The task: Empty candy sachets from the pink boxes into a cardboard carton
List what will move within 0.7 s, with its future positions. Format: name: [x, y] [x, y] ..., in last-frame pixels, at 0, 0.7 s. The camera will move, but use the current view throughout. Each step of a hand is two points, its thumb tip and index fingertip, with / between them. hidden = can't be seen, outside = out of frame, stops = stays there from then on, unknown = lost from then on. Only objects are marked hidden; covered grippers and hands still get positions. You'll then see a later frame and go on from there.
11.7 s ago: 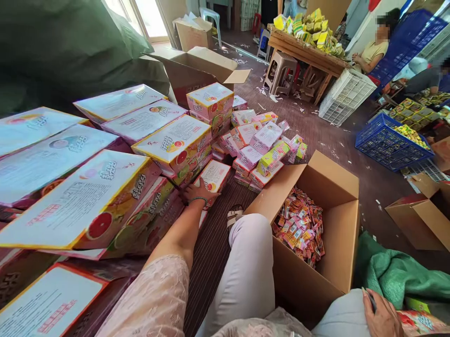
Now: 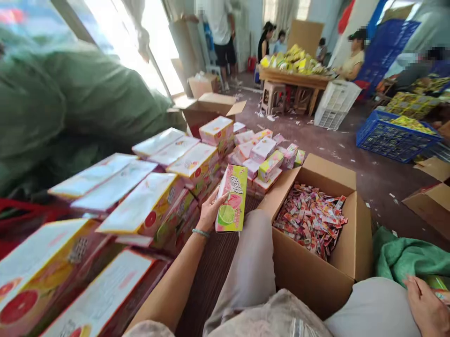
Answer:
green and pink guava candy box: [232, 198] [310, 225]
left hand: [229, 195]/[224, 186] [309, 219]/[310, 204]

